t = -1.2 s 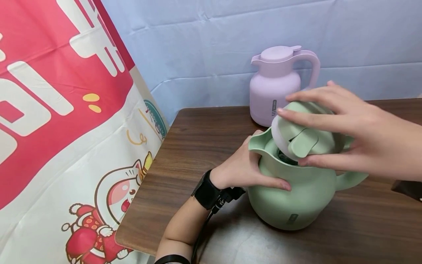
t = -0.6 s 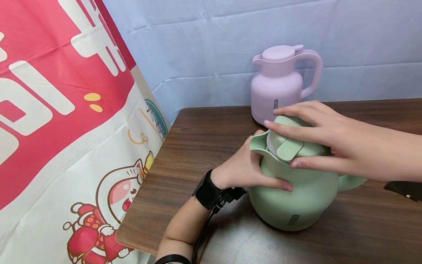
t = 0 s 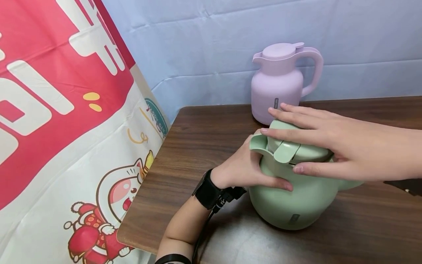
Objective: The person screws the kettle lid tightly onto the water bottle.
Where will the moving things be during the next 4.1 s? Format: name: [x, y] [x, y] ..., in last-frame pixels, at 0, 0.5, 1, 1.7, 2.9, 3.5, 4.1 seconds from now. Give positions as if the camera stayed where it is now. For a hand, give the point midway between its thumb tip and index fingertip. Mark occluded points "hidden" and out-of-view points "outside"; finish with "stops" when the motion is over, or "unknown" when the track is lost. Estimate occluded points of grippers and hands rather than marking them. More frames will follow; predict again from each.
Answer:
right hand: [288, 152] [288, 152] [303, 142] [303, 141] [300, 140] [316, 145] [300, 134]

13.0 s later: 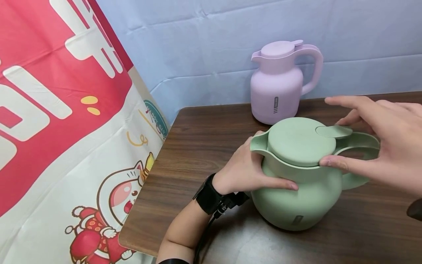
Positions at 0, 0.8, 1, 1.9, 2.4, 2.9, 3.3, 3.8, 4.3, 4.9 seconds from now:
green kettle lid: hidden [303, 140] [302, 141] [305, 131] [323, 114] [348, 94] [362, 75] [370, 58] [374, 47] [375, 39]
green thermos kettle: [296, 188] [298, 187] [299, 187] [302, 176] [317, 160] [337, 140] [348, 121] [356, 102] [360, 90] [361, 81]
left hand: [301, 161] [302, 161] [299, 163] [286, 198] [299, 178] [322, 159] [334, 146] [344, 126] [348, 112] [352, 102]

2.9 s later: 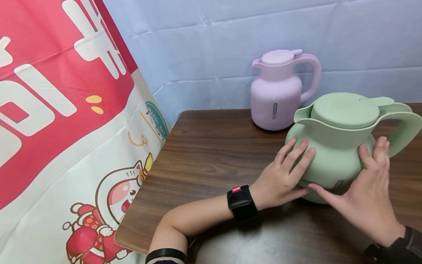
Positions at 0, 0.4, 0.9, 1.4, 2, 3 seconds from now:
green kettle lid: [345, 110] [361, 92] [371, 75] [375, 64] [377, 56] [373, 48]
green thermos kettle: [332, 154] [345, 136] [355, 117] [360, 105] [362, 96] [359, 87]
left hand: [318, 171] [331, 160] [343, 139] [347, 126] [352, 116] [358, 106]
right hand: [344, 169] [355, 149] [363, 128] [368, 114] [368, 104] [365, 93]

